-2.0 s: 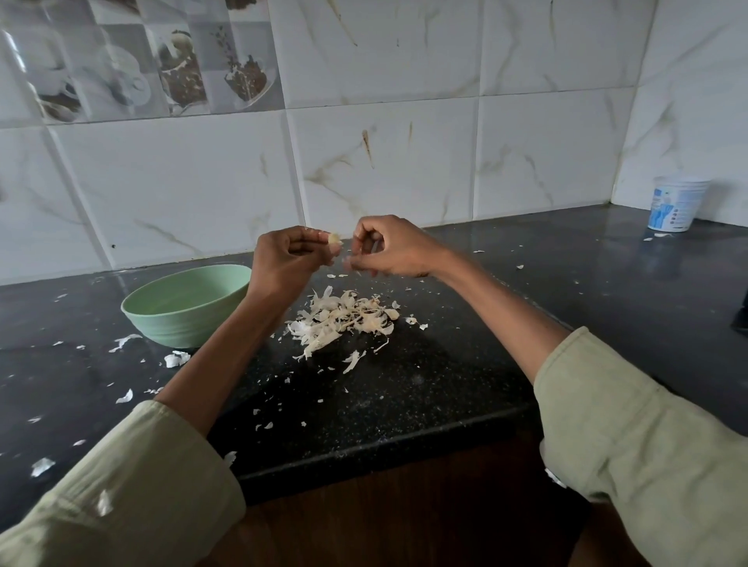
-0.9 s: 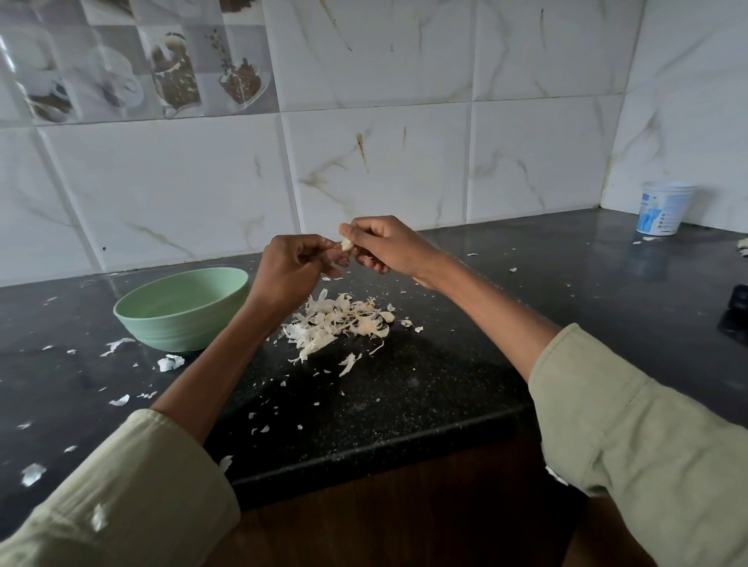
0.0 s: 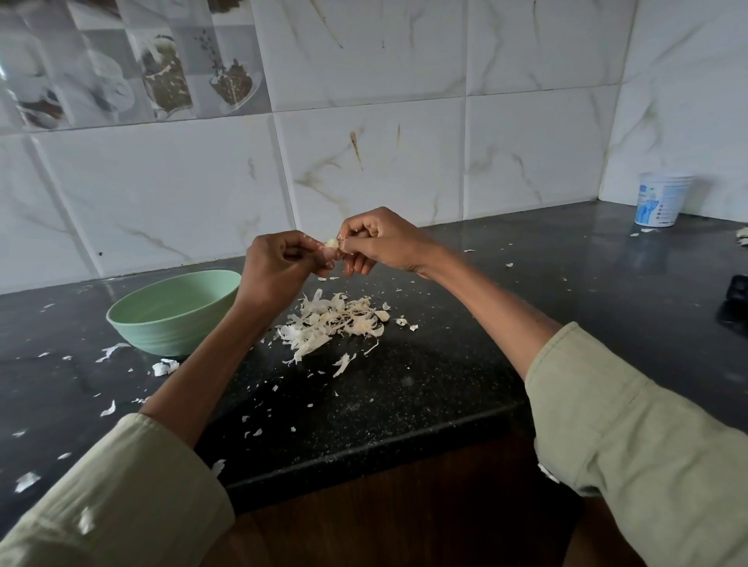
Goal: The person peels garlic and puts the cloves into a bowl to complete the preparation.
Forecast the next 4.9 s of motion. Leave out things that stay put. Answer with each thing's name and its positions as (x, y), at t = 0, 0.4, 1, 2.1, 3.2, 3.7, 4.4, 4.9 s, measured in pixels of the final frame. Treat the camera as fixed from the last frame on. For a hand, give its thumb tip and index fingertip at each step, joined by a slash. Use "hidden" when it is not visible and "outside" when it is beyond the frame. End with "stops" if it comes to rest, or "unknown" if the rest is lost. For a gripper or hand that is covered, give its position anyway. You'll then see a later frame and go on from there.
left hand: (332, 254)/(326, 256) (331, 254)/(322, 255) (337, 248)/(329, 255) (328, 253)/(326, 256) (329, 245)/(328, 254) stops
right hand: (346, 248)/(346, 257) (340, 241)/(345, 240) (339, 252)/(347, 247) (336, 240)/(335, 244) (336, 241)/(336, 240) stops

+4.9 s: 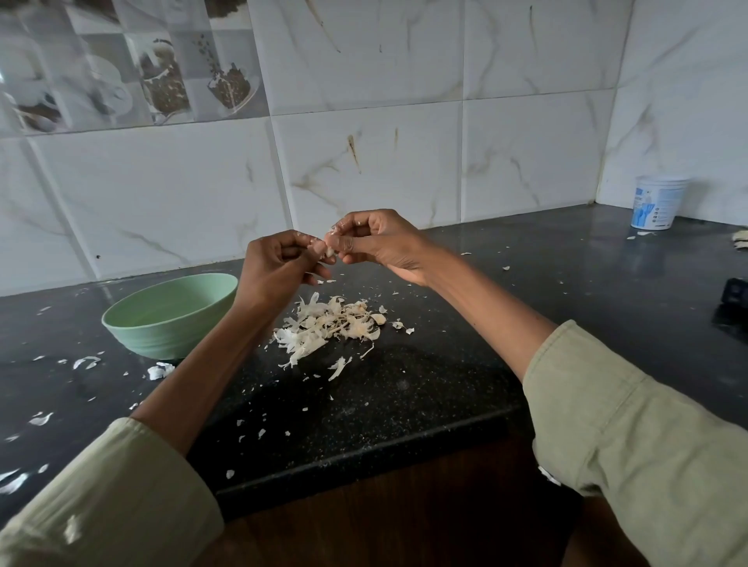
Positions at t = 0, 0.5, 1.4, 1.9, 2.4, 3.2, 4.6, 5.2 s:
left hand: (321, 245)/(323, 253) (315, 250)/(316, 257) (329, 252)/(323, 251) (335, 267)/(328, 277) (312, 277)/(320, 285) (324, 275)/(324, 291) (326, 255)/(329, 255) (323, 245)/(322, 249)
right hand: (332, 247)/(331, 240) (327, 249)/(323, 243) (333, 242)/(336, 243) (321, 261)/(343, 264) (312, 261)/(322, 270) (328, 270)/(321, 273) (342, 247)/(338, 241) (333, 245)/(341, 245)

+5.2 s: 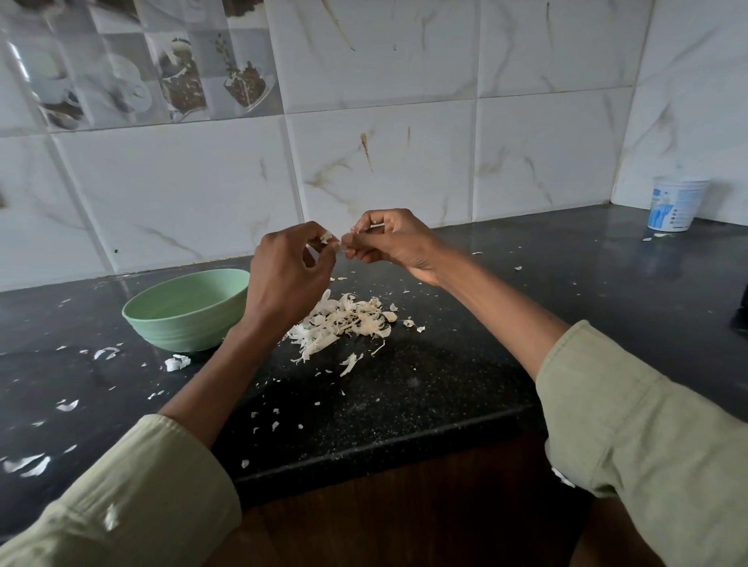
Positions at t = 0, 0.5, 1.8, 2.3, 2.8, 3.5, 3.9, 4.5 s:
left hand: (336, 243)/(335, 247) (325, 244)/(325, 252) (311, 259)/(326, 260) (323, 244)/(331, 260) (338, 254)/(333, 270) (348, 272)/(347, 273) (332, 264)/(348, 276) (336, 270)/(349, 286)
right hand: (346, 243)/(354, 243) (342, 246)/(347, 241) (336, 252)/(336, 242) (344, 251)/(341, 241) (352, 251)/(346, 236) (355, 253)/(351, 238) (355, 251)/(352, 237) (345, 255)/(343, 247)

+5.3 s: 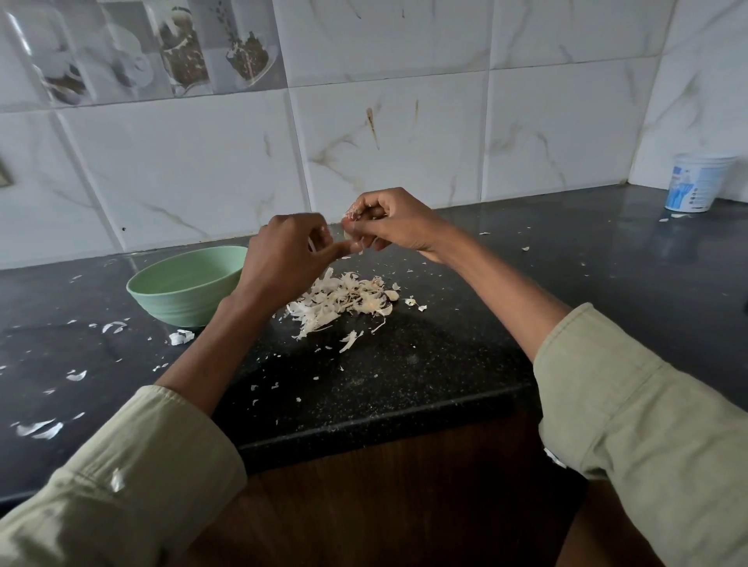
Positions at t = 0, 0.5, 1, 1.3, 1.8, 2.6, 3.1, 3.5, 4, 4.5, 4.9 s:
plump garlic clove with papery skin: (392, 295) (392, 295) (387, 294) (380, 265) (386, 264) (376, 268) (378, 273) (343, 241) (340, 226) (334, 226) (341, 225)
left hand: (363, 246)/(323, 248) (336, 229)/(325, 222) (249, 256)/(249, 263) (313, 225)/(311, 242) (340, 259)/(343, 270) (342, 254)/(341, 261) (336, 254)/(339, 259) (340, 242)/(333, 242) (336, 230)/(333, 235) (330, 230)/(335, 237) (342, 244)/(336, 234)
right hand: (348, 229)/(350, 225) (351, 239)/(360, 234) (385, 295)/(389, 287) (383, 264)/(382, 254) (385, 273)/(382, 260) (378, 270)/(382, 262) (396, 266)/(390, 264) (350, 245)/(353, 234) (349, 230)/(347, 224) (347, 232)/(343, 225) (348, 229)/(352, 221)

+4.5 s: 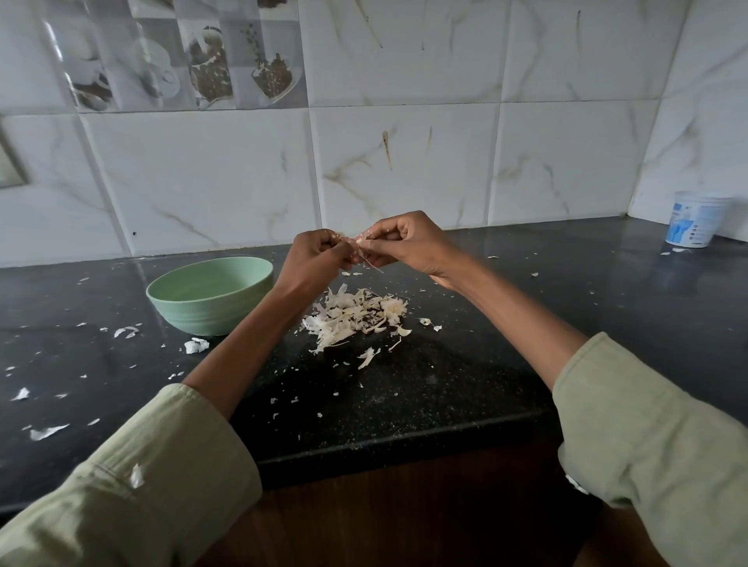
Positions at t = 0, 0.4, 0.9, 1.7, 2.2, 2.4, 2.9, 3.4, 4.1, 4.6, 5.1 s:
left hand: (349, 246)/(353, 254) (360, 261)/(355, 251) (362, 256)/(354, 259) (372, 252)/(368, 248) (359, 243)/(364, 235) (355, 247)/(349, 240) (363, 254)/(355, 249) (364, 254)/(353, 249) (365, 250)/(354, 252) (370, 248)/(367, 245) (365, 246)/(359, 244)
right hand: (365, 250)/(361, 242) (367, 247)/(370, 239) (367, 250)/(375, 249) (361, 245)/(373, 246) (370, 240)/(382, 245) (372, 248)/(377, 259) (370, 246)/(374, 245) (372, 247)/(371, 254) (369, 240)/(371, 248) (368, 244)/(376, 253) (361, 236)/(374, 237)

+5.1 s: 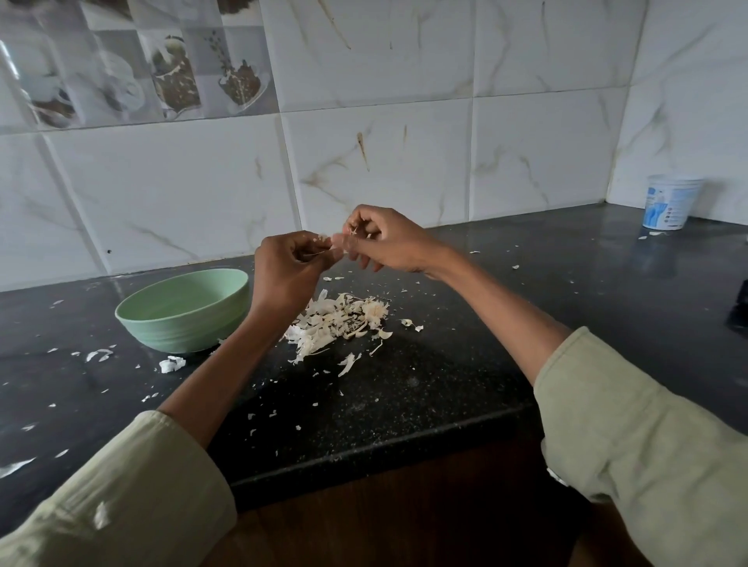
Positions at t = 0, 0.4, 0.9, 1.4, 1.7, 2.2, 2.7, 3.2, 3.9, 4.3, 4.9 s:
plump garlic clove with papery skin: (332, 246) (334, 237) (322, 233) (311, 234) (313, 234) (335, 244) (335, 242) (335, 244) (334, 237) (321, 231) (331, 237)
left hand: (341, 250)/(334, 248) (334, 239)/(334, 243) (320, 227)/(327, 256) (305, 257)/(316, 262) (302, 250)/(318, 254) (342, 251)/(335, 247) (331, 244)/(334, 246) (332, 243)/(335, 252) (327, 238)/(338, 240) (314, 230)/(322, 234) (333, 248)/(327, 237)
right hand: (336, 240)/(350, 241) (341, 230)/(351, 258) (329, 231)/(339, 257) (317, 228)/(330, 253) (327, 230)/(331, 252) (337, 245)/(352, 248) (346, 241)/(346, 235) (347, 242)/(346, 239) (344, 238)/(348, 238) (334, 260)/(342, 261) (360, 231)/(357, 252)

